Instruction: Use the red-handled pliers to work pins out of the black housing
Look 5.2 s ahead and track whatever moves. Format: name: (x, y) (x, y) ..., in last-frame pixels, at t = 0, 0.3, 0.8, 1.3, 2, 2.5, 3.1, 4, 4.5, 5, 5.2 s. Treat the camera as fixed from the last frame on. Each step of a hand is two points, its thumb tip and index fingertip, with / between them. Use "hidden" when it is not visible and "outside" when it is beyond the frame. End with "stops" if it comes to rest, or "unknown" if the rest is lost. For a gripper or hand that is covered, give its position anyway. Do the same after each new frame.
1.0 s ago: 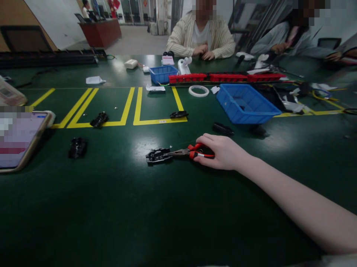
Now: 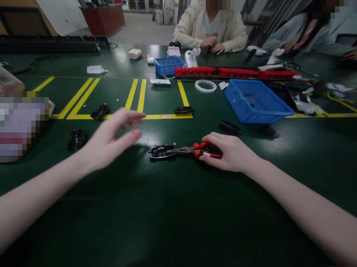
red-handled needle-nose pliers: (195, 151) (197, 151) (206, 157) (202, 158) (202, 158) (198, 158) (194, 158) stops
black plastic housing with pins: (162, 153) (159, 155) (157, 161) (158, 162) (158, 161) (159, 160) stops
left hand: (151, 141)/(151, 125) (163, 162)/(163, 149) (162, 168)/(166, 154) (162, 169)/(167, 154) (162, 167)/(167, 153) (160, 166)/(165, 153) stops
right hand: (200, 157)/(202, 145) (202, 156)/(202, 144) (212, 164)/(208, 146) (209, 165)/(208, 146) (208, 165)/(206, 146) (204, 164)/(204, 147) (198, 167)/(199, 150) (199, 162)/(197, 148) (199, 163)/(197, 148) stops

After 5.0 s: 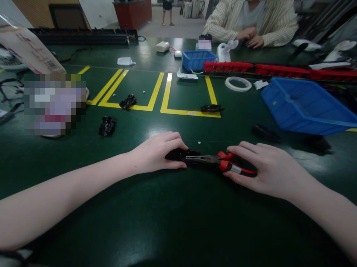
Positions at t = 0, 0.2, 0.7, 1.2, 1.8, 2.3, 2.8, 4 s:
red-handled needle-nose pliers: (221, 161) (221, 162) (223, 161) (226, 157) (251, 162) (232, 162) (224, 156) (219, 144)
black plastic housing with pins: (182, 156) (183, 157) (183, 157) (183, 158) (180, 163) (181, 167) (181, 164) (176, 163)
left hand: (184, 165)/(187, 152) (183, 164)/(188, 151) (183, 164)/(188, 152) (183, 164)/(187, 152) (181, 174)/(179, 157) (182, 177)/(198, 156) (182, 170)/(192, 156) (176, 172)/(184, 151)
right hand: (226, 170)/(225, 153) (227, 172)/(226, 153) (228, 171)/(229, 153) (229, 167)/(233, 148) (233, 162)/(247, 138) (242, 158)/(239, 139) (234, 157)/(232, 138) (225, 150)/(222, 129)

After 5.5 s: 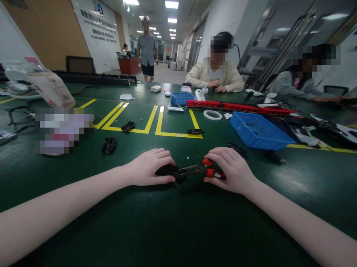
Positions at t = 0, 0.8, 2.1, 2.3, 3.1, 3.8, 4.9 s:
left hand: (174, 181)/(175, 168) (176, 187)/(169, 174) (173, 188)/(165, 176) (173, 187)/(169, 172) (173, 187)/(182, 173) (172, 183)/(180, 172) (175, 179)/(178, 168)
right hand: (202, 178)/(205, 158) (209, 169)/(205, 160) (210, 167)/(202, 166) (206, 171)/(202, 167) (207, 174)/(207, 169) (204, 180)/(206, 166) (204, 177)/(206, 167)

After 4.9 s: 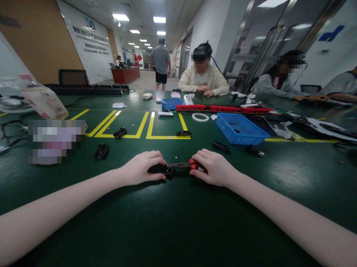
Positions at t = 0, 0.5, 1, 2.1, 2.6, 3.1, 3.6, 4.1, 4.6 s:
left hand: (164, 176)/(167, 166) (168, 177)/(175, 159) stops
right hand: (190, 172)/(193, 164) (187, 176)/(192, 167) (191, 165)/(191, 165) (192, 163)/(191, 164) (193, 162)/(190, 162) (193, 162)/(190, 160) (194, 162)/(190, 160) (192, 170)/(191, 164) (190, 174)/(191, 159)

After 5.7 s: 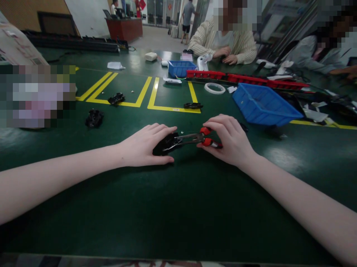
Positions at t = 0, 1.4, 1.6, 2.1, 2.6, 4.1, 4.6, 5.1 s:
red-handled needle-nose pliers: (203, 137) (186, 126) (184, 126) (183, 129) (183, 130) (183, 135) stops
left hand: (173, 157)/(177, 129) (181, 152)/(181, 141) (177, 148)/(176, 140) (176, 148)/(175, 139) (176, 149)/(176, 139) (174, 150)/(165, 144) (177, 152)/(163, 146) (177, 152)/(163, 145)
right hand: (201, 144)/(201, 125) (186, 126)/(184, 125) (183, 126)/(179, 123) (183, 127)/(180, 123) (184, 128)/(182, 127) (185, 134)/(184, 132) stops

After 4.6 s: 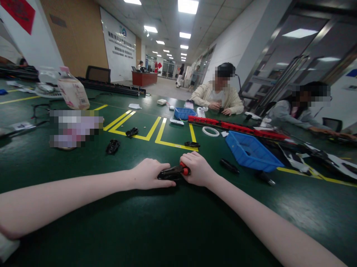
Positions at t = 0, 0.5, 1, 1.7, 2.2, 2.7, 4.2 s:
red-handled needle-nose pliers: (182, 170) (182, 170) (182, 170) (186, 160) (185, 162) (185, 162) (182, 167)
black plastic housing with pins: (170, 175) (170, 176) (169, 175) (166, 170) (165, 172) (165, 173) (161, 168)
left hand: (176, 185)/(164, 177) (175, 184)/(164, 177) (175, 183)/(162, 177) (172, 177)/(171, 165) (168, 183)/(170, 155) (166, 185)/(173, 154) (166, 179)/(169, 160)
right hand: (183, 171)/(183, 168) (184, 170)/(182, 166) (185, 169)/(182, 166) (185, 162)/(184, 157) (186, 163)/(182, 157) (185, 164)/(181, 156) (183, 168)/(182, 166)

